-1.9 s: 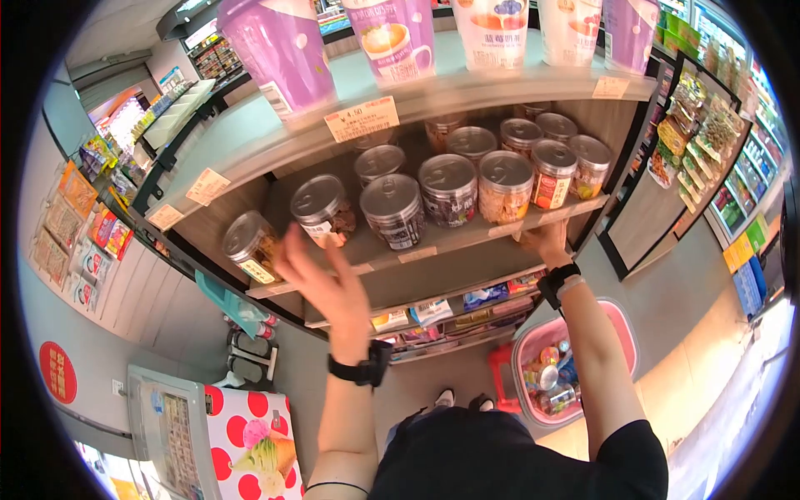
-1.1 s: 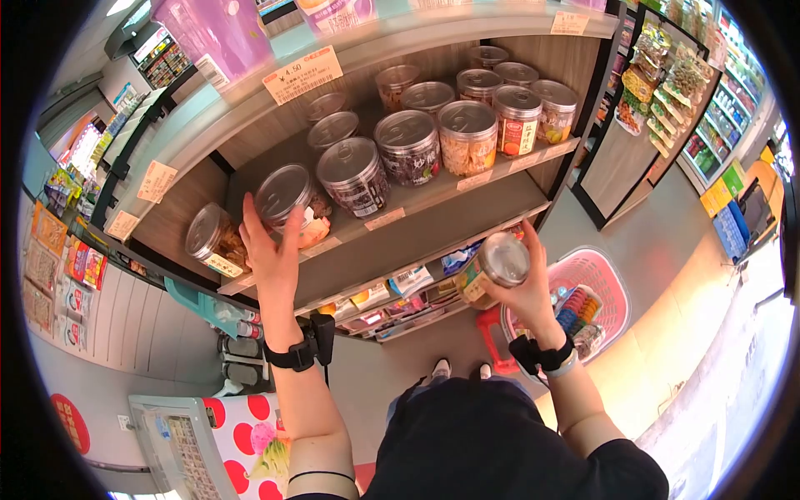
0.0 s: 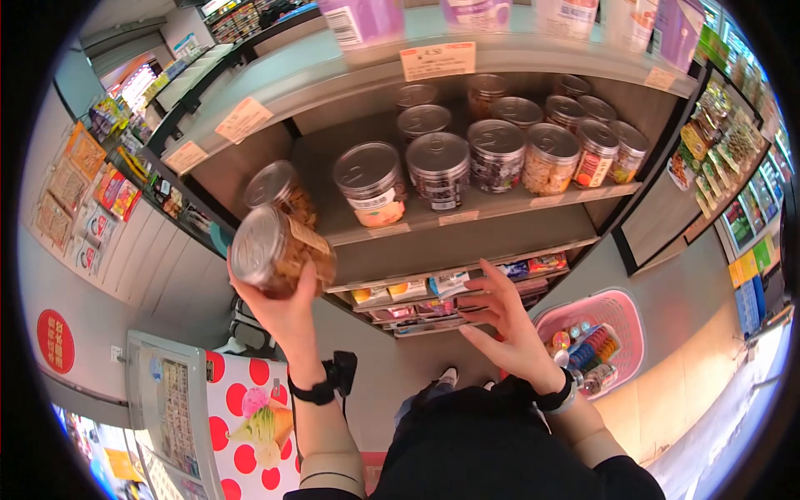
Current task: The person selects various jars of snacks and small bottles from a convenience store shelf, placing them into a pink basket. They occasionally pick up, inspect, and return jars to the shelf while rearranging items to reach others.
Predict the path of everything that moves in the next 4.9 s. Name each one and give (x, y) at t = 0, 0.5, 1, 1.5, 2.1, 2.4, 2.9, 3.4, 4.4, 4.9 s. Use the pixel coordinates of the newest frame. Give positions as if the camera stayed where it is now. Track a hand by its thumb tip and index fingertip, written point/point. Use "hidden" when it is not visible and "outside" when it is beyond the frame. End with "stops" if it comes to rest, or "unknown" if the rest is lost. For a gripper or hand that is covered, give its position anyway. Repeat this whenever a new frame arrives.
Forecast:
clear jar of brown snacks with yellow label: (280, 194) (280, 159) (285, 151) stops
clear jar of golden snacks with yellow label: (282, 252) (292, 196) (312, 188) stops
clear snack jar with green and yellow label: hidden hidden hidden hidden hidden hidden (493, 216) (452, 307) (267, 198) (266, 194)
left hand: (311, 267)/(236, 248) (320, 206)/(249, 188) (330, 212)/(268, 178) (393, 265)/(370, 253) (546, 183)/(524, 174) (538, 181)/(525, 173) (485, 214)/(468, 203) (463, 334)/(414, 277) (290, 222)/(233, 198) (274, 218)/(252, 181)
right hand: (464, 334)/(484, 262) (478, 327)/(484, 276) (482, 322)/(484, 283) (527, 285)/(539, 260) (577, 363)/(585, 349) (588, 397)/(593, 391) (586, 325)/(598, 304) (530, 196)/(536, 179) (536, 182)/(542, 162) (535, 184)/(541, 162)

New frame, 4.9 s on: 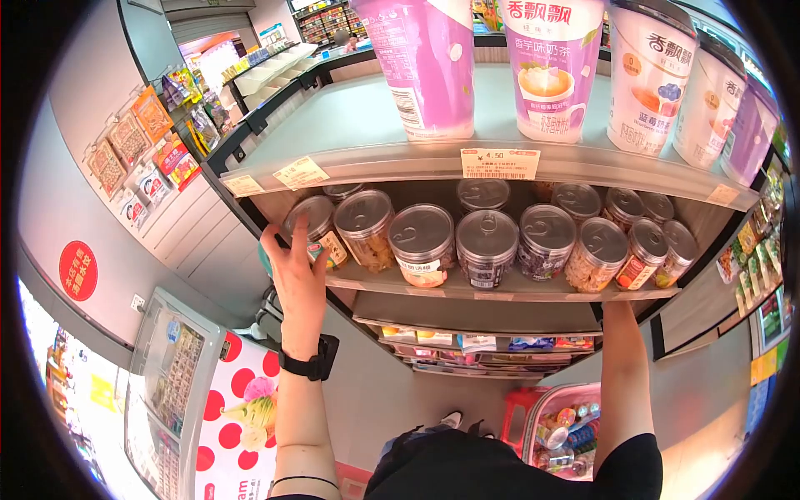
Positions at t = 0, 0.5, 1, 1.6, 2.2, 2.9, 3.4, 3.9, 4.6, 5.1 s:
clear snack jar with green and yellow label: (316, 232) (320, 259) stops
clear jar of brown dried fruit with yellow label: hidden hidden hidden (561, 302) (558, 304) (558, 305) (558, 304) (557, 314) (538, 383) (532, 420)
left hand: (320, 254)/(304, 218) (362, 246)/(352, 179) (350, 240)/(387, 173) (350, 259)/(381, 187) (362, 254)/(372, 178) (364, 250)/(365, 175) (356, 257)/(370, 179) (363, 255)/(333, 194) (501, 416)/(496, 362) (512, 456)/(517, 371)
right hand: (582, 262)/(593, 241) (572, 270)/(588, 247) (562, 289)/(587, 264) (558, 289)/(576, 271) (551, 297)/(578, 275) (550, 296)/(582, 271) (551, 295)/(582, 272) (549, 310)/(595, 291) (539, 405)/(589, 349) (521, 457)/(559, 371)

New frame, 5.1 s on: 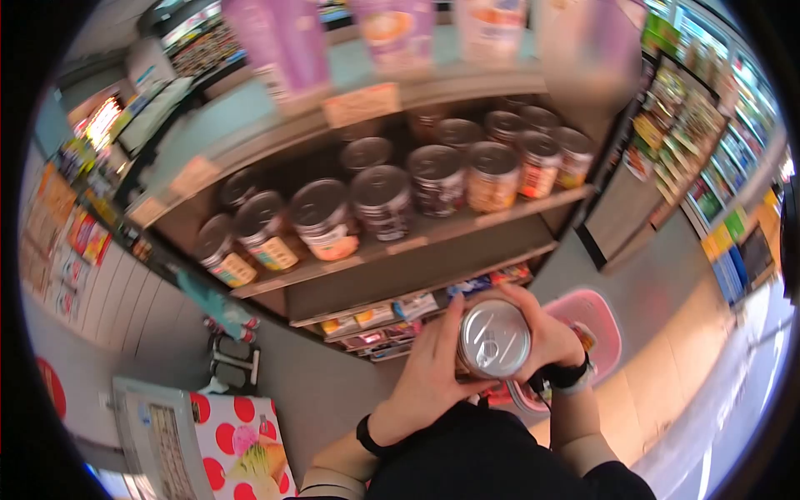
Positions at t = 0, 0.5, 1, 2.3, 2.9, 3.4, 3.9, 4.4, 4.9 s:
clear jar of golden snacks with yellow label: (269, 231) (269, 231) (272, 187) (278, 178) stops
clear jar of brown dried fruit with yellow label: (492, 340) (256, 293) (259, 225) (270, 233) stops
left hand: (492, 384)/(453, 297) (289, 305)/(199, 291) (288, 228)/(220, 222) (289, 253)/(246, 262) (270, 237)/(238, 180) (265, 243)/(242, 179) (266, 242)/(248, 180) (264, 235)/(236, 173) (273, 243)/(246, 186)
right hand: (502, 382)/(496, 284) (436, 387)/(424, 284) (472, 367)/(478, 288) (478, 345)/(477, 310) (473, 349)/(468, 321) (477, 352)/(474, 324) (478, 349)/(473, 323) (480, 348)/(476, 323) (486, 345)/(481, 323)

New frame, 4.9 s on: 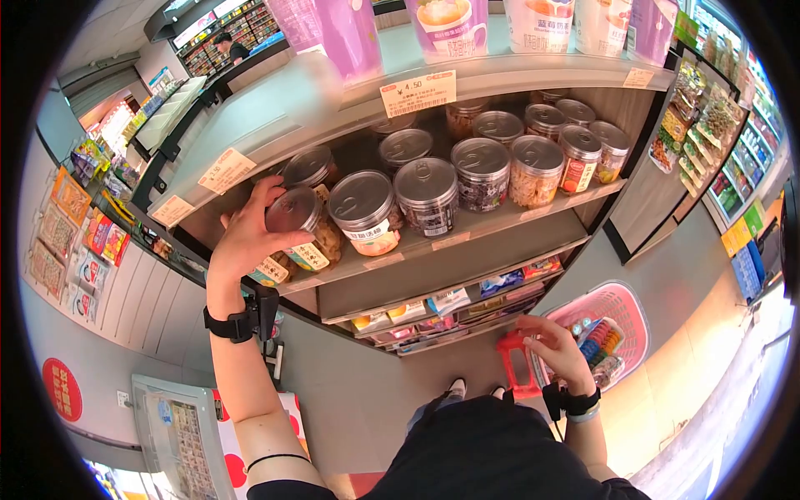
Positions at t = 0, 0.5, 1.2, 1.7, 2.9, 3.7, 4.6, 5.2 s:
small clear jar of wrapped candies: (608, 369) (608, 369) (611, 366) (623, 344) (372, 292) (318, 296) stops
small clear jar of green candies: hidden (581, 378) (581, 378) (581, 378) (581, 378) (581, 378) (580, 348) (501, 305)
left hand: (312, 241)/(279, 181) (304, 233)/(268, 173) (491, 373)/(498, 341) (534, 359)/(535, 329) (393, 306)/(353, 276) (314, 313)/(311, 264) (478, 340)/(478, 312) (492, 331)/(493, 279)
right hand: (527, 342)/(522, 320) (543, 344)/(545, 320) (603, 374)/(632, 356) (610, 359)/(636, 329) (498, 368)/(503, 324) (580, 364)/(593, 350) (574, 361)/(593, 336) (495, 329)/(510, 281)

